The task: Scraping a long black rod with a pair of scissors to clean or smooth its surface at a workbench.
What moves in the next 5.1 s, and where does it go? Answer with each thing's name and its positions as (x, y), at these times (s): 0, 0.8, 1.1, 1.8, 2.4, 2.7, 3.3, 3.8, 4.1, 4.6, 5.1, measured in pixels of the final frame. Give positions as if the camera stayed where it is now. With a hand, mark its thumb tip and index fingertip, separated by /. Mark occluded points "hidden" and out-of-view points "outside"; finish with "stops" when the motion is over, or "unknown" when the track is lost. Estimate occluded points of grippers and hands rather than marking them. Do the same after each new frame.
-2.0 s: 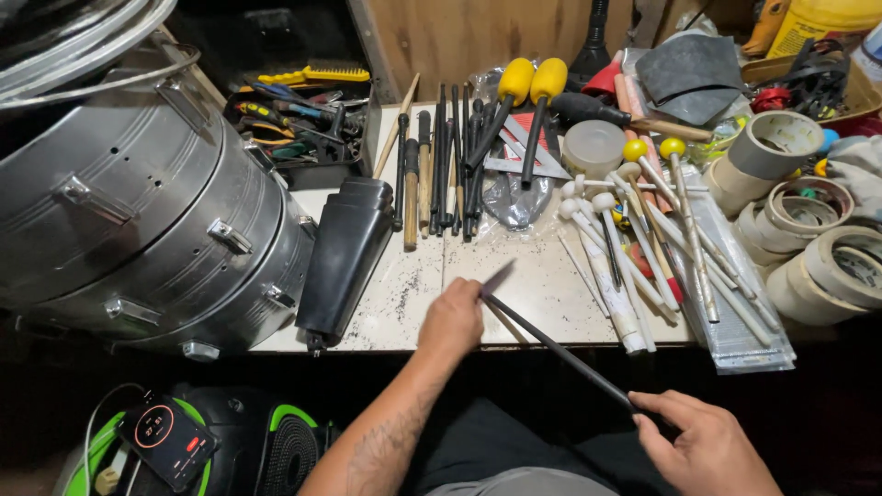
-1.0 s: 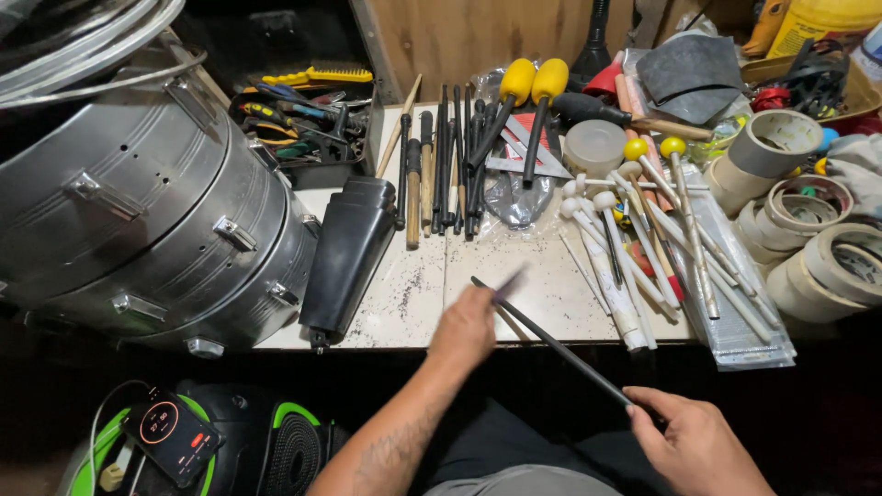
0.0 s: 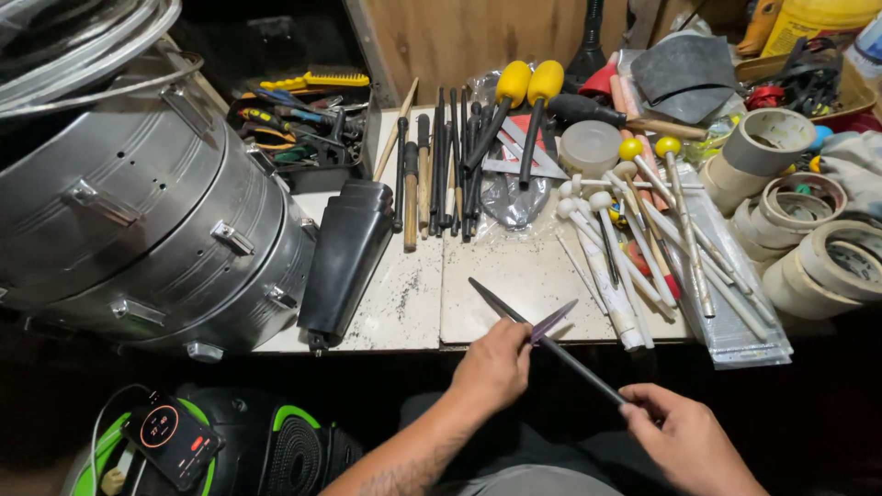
purple scissors blade: (543, 327) (500, 293) (507, 296) (500, 287) (491, 280) (487, 281) (517, 300) (500, 288) (494, 284) (501, 288) (545, 327)
left hand: (530, 347)/(532, 333) (490, 308)/(490, 306) (499, 310)/(499, 310) (487, 302)/(490, 300) (477, 294)/(482, 295) (478, 298)/(484, 296) (511, 312)/(511, 316) (489, 302)/(492, 302) (484, 300)/(486, 299) (487, 295)/(495, 305) (532, 346)/(533, 338)

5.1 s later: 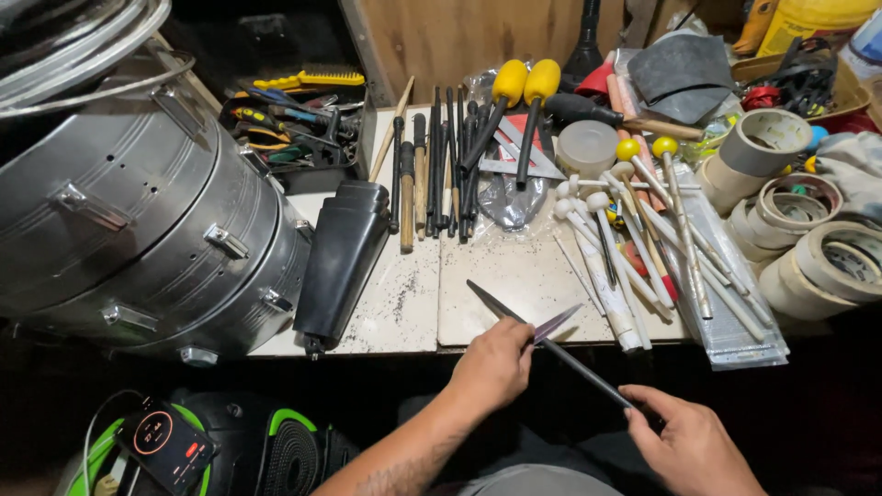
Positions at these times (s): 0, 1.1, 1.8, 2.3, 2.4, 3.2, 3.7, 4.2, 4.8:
long black rod: (564, 355) (559, 354) (555, 354) (547, 359) (545, 360) (546, 356) stops
purple scissors blade: (544, 329) (507, 301) (493, 301) (486, 305) (525, 334) (469, 287) (472, 293) (483, 299) (531, 331)
left hand: (532, 349)/(532, 341) (497, 313)/(499, 313) (480, 312)/(486, 316) (466, 338)/(482, 320) (511, 349)/(516, 347) (457, 304)/(458, 304) (462, 306)/(466, 302) (471, 308)/(480, 313) (521, 353)/(525, 341)
right hand: (630, 415)/(622, 394) (623, 414)/(615, 396) (629, 415)/(608, 401) (635, 438)/(609, 412) (620, 435)/(604, 414) (612, 415)/(605, 395) stops

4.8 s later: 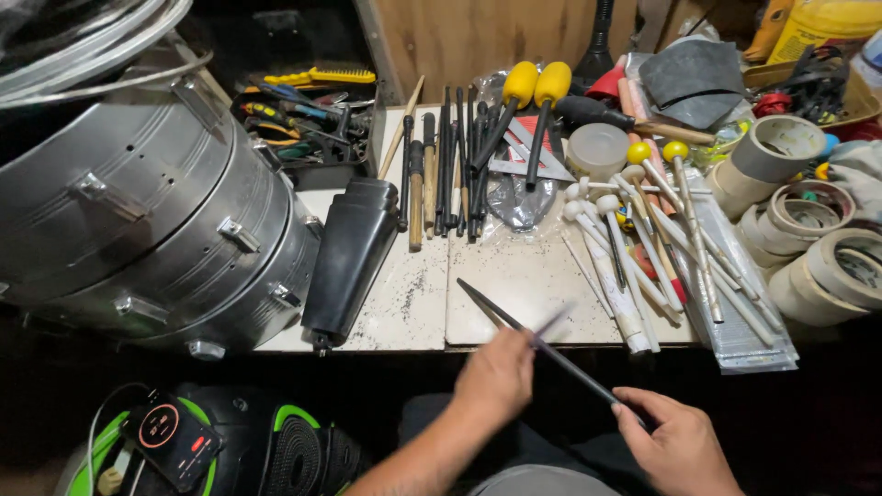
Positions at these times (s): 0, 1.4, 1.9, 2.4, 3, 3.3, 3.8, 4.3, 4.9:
long black rod: (553, 353) (553, 354) (551, 352) (552, 352) (556, 353) (569, 360) (570, 351) (575, 352) (578, 352)
purple scissors blade: (540, 332) (481, 280) (492, 284) (490, 286) (494, 291) (474, 278) (500, 288) (503, 283) (490, 275)
left hand: (530, 354)/(535, 342) (472, 293)/(474, 289) (485, 298)/(485, 293) (478, 296)/(483, 297) (482, 302)/(488, 298) (466, 291)/(467, 290) (491, 295)/(493, 299) (491, 290)/(497, 295) (481, 289)/(482, 290)
right hand: (619, 411)/(617, 393) (614, 415)/(608, 409) (613, 411)/(603, 420) (612, 410)/(609, 416) (610, 427)/(612, 410) (629, 421)/(626, 401) (633, 412)/(625, 392) (641, 409)/(633, 391) (643, 408)/(635, 393)

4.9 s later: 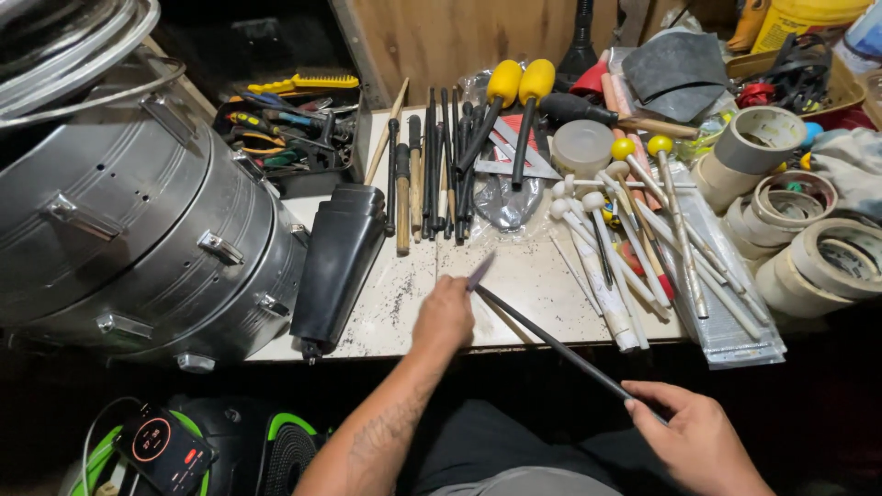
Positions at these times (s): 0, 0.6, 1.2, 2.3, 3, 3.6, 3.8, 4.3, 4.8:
long black rod: (566, 351) (564, 353) (560, 350) (537, 352) stops
purple scissors blade: (475, 278) (509, 301) (485, 281) (504, 314) (524, 330) (520, 324) (542, 342) (535, 331) (545, 338)
left hand: (467, 292)/(468, 293) (501, 312)/(506, 313) (476, 296)/(478, 298) (498, 334)/(498, 326) (510, 354)/(521, 340) (508, 347)/(513, 336) (524, 364)/(533, 355) (518, 358)/(528, 343) (533, 358)/(536, 349)
right hand: (631, 405)/(624, 391) (628, 407)/(620, 393) (624, 401)/(613, 393) (603, 404)/(588, 392) (597, 402)/(582, 393) (591, 397)/(575, 386) (593, 391)/(576, 382) (598, 385)/(581, 378) (590, 394)/(577, 384)

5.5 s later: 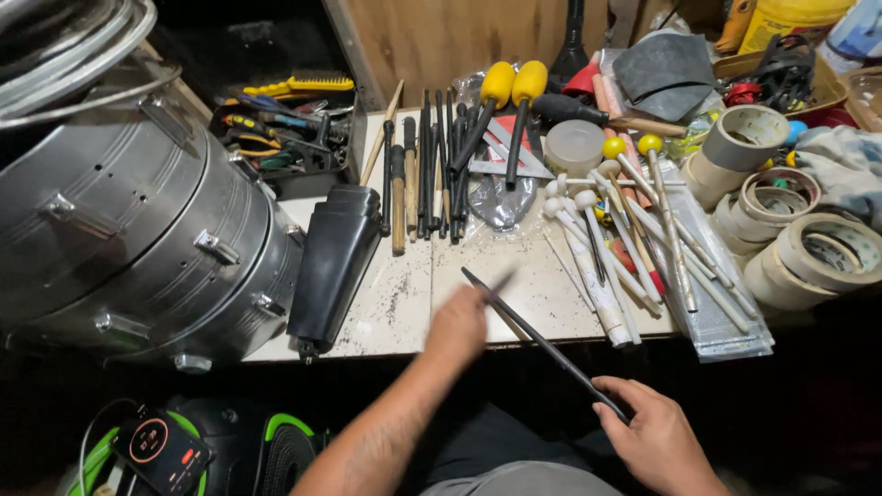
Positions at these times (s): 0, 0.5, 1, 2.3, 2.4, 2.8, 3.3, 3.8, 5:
long black rod: (546, 346) (546, 344) (545, 345) (545, 348) (546, 349) (544, 347) (570, 357) (605, 374) (583, 382)
purple scissors blade: (493, 293) (517, 311) (507, 297) (517, 308) (487, 283) (501, 297) (499, 320) stops
left hand: (477, 298)/(489, 300) (506, 332)/(509, 317) (494, 310)/(502, 308) (497, 324)/(511, 317) (475, 302)/(478, 291) (490, 310)/(497, 303) (494, 342)/(489, 320) (489, 341)/(486, 315) (490, 335)/(483, 358)
right hand: (600, 406)/(594, 384) (606, 402)/(598, 391) (605, 403)/(590, 399) (602, 408)/(594, 395) (600, 407)/(593, 395) (598, 405)/(588, 396) (635, 420)/(630, 397) (679, 444)/(672, 414) (656, 449)/(646, 424)

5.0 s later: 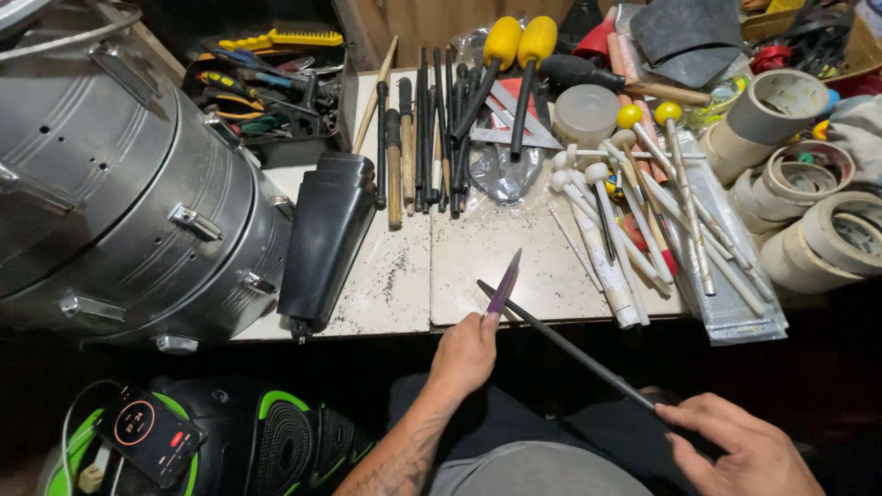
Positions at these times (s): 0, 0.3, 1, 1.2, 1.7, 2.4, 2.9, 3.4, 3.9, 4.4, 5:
long black rod: (593, 365) (590, 353) (571, 344) (568, 341) (569, 337) (566, 332) (563, 333) (559, 327) stops
purple scissors blade: (500, 295) (529, 311) (551, 322) (493, 273) (487, 270) (513, 283) (553, 311) (526, 286) (562, 325) (522, 288) (519, 290)
left hand: (494, 315)/(485, 338) (519, 331)/(509, 354) (541, 345)/(522, 365) (490, 290)/(485, 315) (482, 280)/(475, 311) (508, 298)/(492, 320) (542, 333)/(519, 350) (522, 308)/(500, 326) (553, 352)/(531, 361) (517, 302)/(501, 323) (513, 308)/(496, 327)
right hand: (668, 434)/(658, 409) (661, 423)/(649, 397) (645, 414)/(620, 388) (641, 413)/(619, 387) (631, 399)/(632, 366) (628, 395)/(625, 370) (623, 392)/(617, 370) (616, 388)/(612, 367) stops

